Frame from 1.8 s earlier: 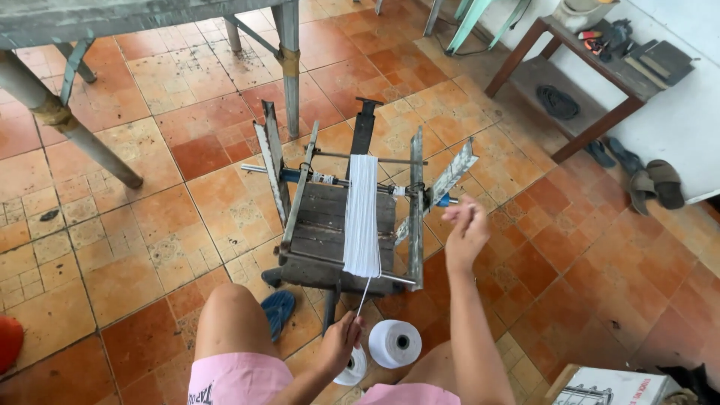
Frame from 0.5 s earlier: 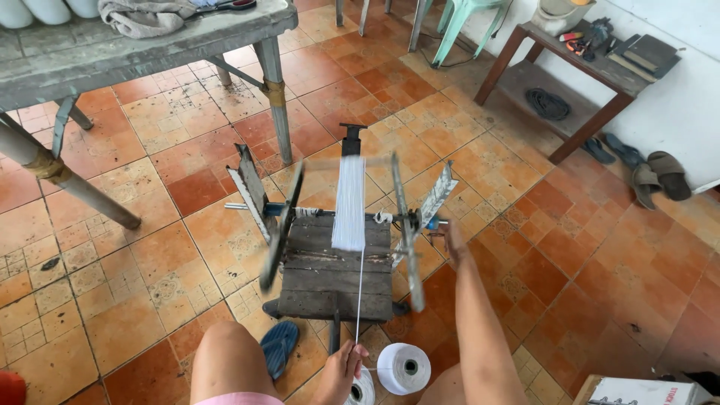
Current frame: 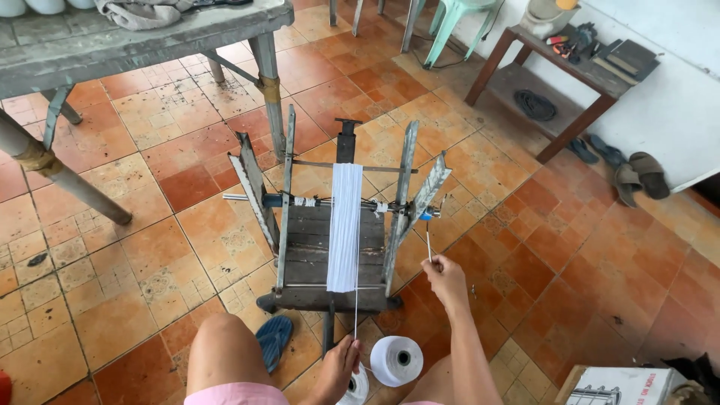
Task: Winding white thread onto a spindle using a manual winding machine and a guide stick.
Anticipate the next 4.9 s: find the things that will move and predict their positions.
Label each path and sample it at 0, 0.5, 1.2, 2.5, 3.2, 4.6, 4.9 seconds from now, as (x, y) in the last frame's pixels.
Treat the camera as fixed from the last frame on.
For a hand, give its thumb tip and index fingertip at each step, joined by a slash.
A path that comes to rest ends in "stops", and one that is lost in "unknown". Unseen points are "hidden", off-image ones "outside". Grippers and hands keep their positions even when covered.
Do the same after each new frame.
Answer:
metal winding reel with white thread skein: (344, 219) (342, 227) (350, 193) (344, 223) (350, 198) (344, 211) (344, 217)
thin white guide stick: (429, 247) (438, 233) (417, 156) (428, 250) (460, 178) (420, 241) (428, 251)
white thread strand: (356, 313) (355, 322) (361, 265) (352, 305) (359, 265) (358, 285) (354, 301)
left hand: (357, 339)/(358, 356) (355, 344)/(357, 360) (350, 334)/(355, 348) (354, 315)/(361, 327) (355, 336)/(360, 347) (356, 347)/(360, 361) (354, 350)/(358, 365)
right hand: (422, 262)/(422, 267) (438, 236)/(436, 231) (442, 200)/(443, 188) (426, 268)/(428, 257) (469, 161)/(477, 151) (418, 254)/(422, 242) (431, 267)/(423, 261)

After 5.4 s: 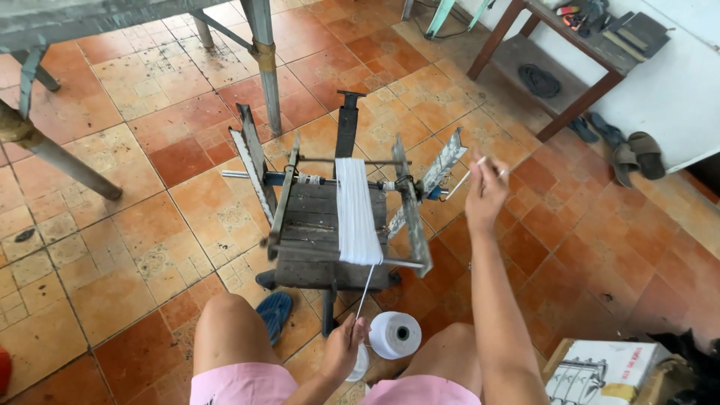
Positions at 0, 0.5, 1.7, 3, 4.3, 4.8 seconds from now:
metal winding reel with white thread skein: (354, 208) (353, 168) (359, 190) (356, 203) (358, 166) (350, 203)
thin white guide stick: (464, 180) hidden (467, 157) (469, 174) (460, 127) (438, 234)
white thread strand: (366, 291) (360, 258) (365, 260) (364, 286) (364, 257) (356, 297)
right hand: (473, 165)/(477, 151) (458, 165)/(456, 152) (481, 136)/(470, 135) (484, 166)/(484, 150) (474, 143)/(468, 130) (458, 220)/(451, 206)

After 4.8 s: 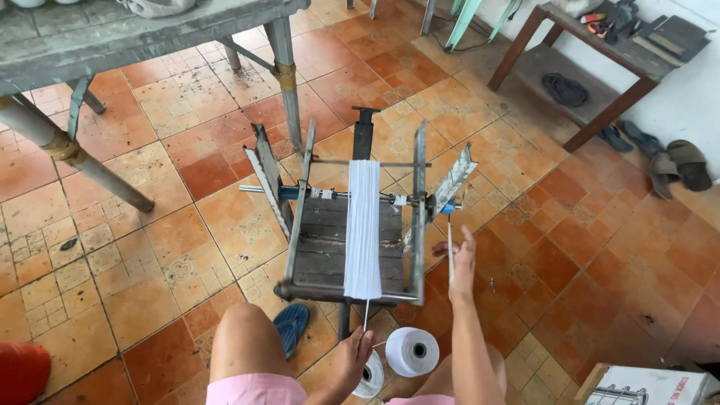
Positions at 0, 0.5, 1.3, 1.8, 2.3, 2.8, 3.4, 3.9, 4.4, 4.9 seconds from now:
metal winding reel with white thread skein: (361, 219) (370, 187) (372, 188) (364, 221) (370, 189) (363, 212) (364, 219) (369, 181) (362, 209) (364, 218)
thin white guide stick: (450, 251) (465, 144) (472, 171) (469, 205) (480, 151) (450, 255) (478, 217) (483, 152) (453, 246) (462, 234)
white thread strand: (367, 314) (377, 266) (378, 267) (358, 307) (372, 268) (366, 304) (370, 312) (372, 271) (371, 297) (374, 314)
left hand: (371, 331)/(370, 348) (373, 328)/(380, 342) (375, 330)/(380, 343) (372, 329)/(375, 342) (373, 330)/(379, 342) (370, 329)/(373, 343) (371, 327)/(375, 341) (372, 323)/(378, 336) (375, 326)/(380, 341) (379, 332)/(380, 345)
right hand: (470, 237)/(464, 223) (487, 171)/(475, 162) (490, 183)/(480, 170) (464, 208)/(461, 207) (477, 170)/(475, 167) (443, 244)/(443, 247) (481, 216)/(473, 212) (473, 166)/(479, 153) (435, 231)/(441, 224) (469, 226)/(459, 222)

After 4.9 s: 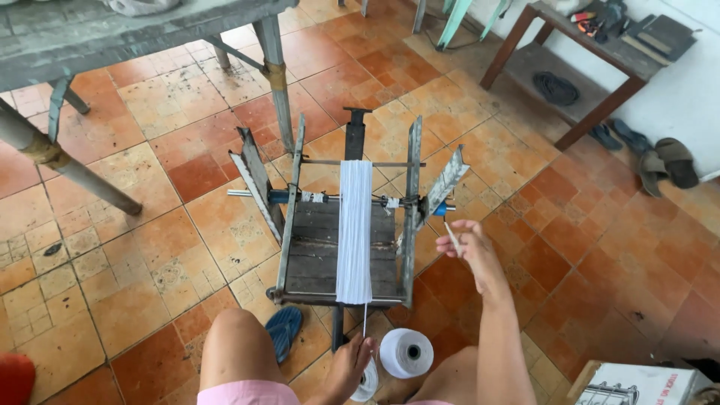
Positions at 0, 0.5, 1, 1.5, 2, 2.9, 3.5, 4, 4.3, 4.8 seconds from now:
metal winding reel with white thread skein: (353, 223) (358, 181) (355, 218) (352, 204) (353, 204) (354, 205) (351, 225) (360, 186) (353, 206) (355, 217)
thin white guide stick: (452, 237) (457, 150) (467, 221) (448, 208) (441, 223) (422, 239) (465, 240) (475, 175) (466, 212) (473, 187)
white thread strand: (366, 320) (368, 278) (370, 296) (362, 285) (364, 272) (361, 280) (361, 323) (367, 270) (365, 287) (366, 297)
left hand: (370, 338)/(372, 351) (368, 330)/(373, 344) (368, 334)/(361, 351) (362, 331)/(368, 345) (364, 334)/(357, 353) (365, 338)/(357, 356) (365, 341)/(364, 357) (361, 333)/(366, 348) stops
right hand: (459, 230)/(450, 226) (465, 175)/(456, 171) (468, 237)/(467, 227) (455, 197)/(439, 191) (474, 228)/(464, 223) (427, 235)/(425, 230) (474, 246)/(468, 249) (485, 156)/(479, 161) (479, 213)/(476, 218) (487, 174)/(476, 192)

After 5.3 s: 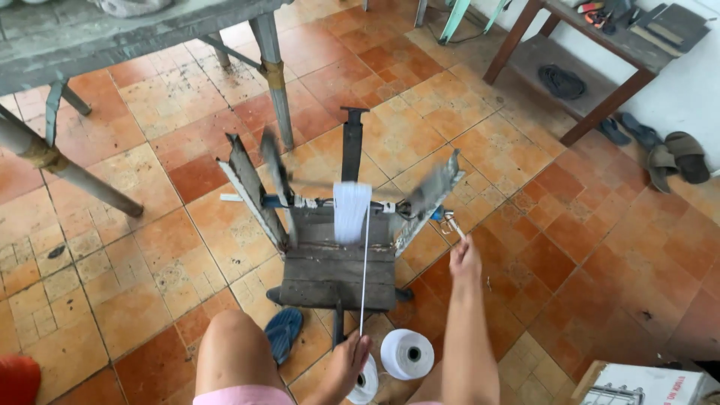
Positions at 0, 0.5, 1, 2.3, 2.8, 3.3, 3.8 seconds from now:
metal winding reel with white thread skein: (351, 208) (351, 193) (346, 224) (348, 182) (345, 221) (347, 204) (348, 227)
thin white guide stick: (457, 228) (475, 180) (474, 237) (468, 178) (466, 223) (445, 230) (480, 231)
white thread strand: (364, 278) (367, 272) (362, 315) (363, 280) (361, 299) (357, 268) (359, 310)
right hand: (468, 236)/(466, 235) (495, 158)/(487, 169) (503, 245)/(493, 244) (483, 159)/(482, 173) (483, 225)/(478, 230) (430, 215)/(428, 216) (445, 213)/(453, 198)

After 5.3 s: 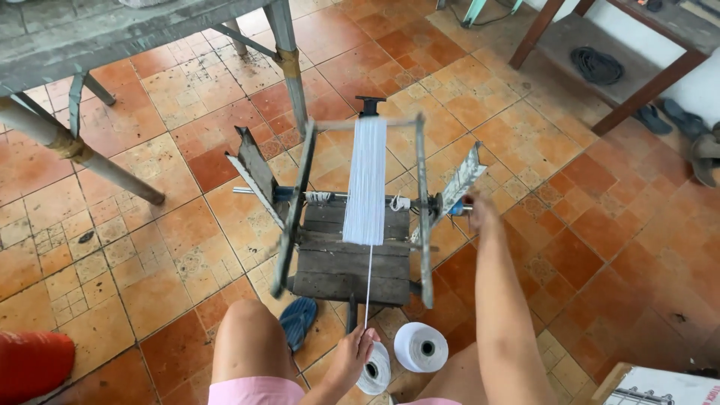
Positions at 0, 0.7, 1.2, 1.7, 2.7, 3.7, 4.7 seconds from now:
metal winding reel with white thread skein: (364, 194) (359, 225) (375, 177) (364, 217) (374, 197) (368, 199) (362, 221)
thin white guide stick: (468, 204) (473, 230) (457, 245) (443, 257) (473, 208) (463, 216) (458, 255)
white thread strand: (369, 286) (368, 322) (371, 276) (361, 312) (364, 288) (365, 281) (358, 315)
left hand: (370, 328)/(376, 343) (370, 342)/(373, 358) (362, 335)/(366, 348) (361, 336)/(362, 351) (362, 333)/(364, 347) (359, 332)/(363, 343) (356, 328)/(356, 340)
right hand: (471, 192)/(464, 191) (460, 228)/(443, 234) (481, 173)/(468, 172) (442, 252)/(437, 251) (483, 199)/(477, 205) (469, 202)/(454, 205) (456, 236)/(439, 234)

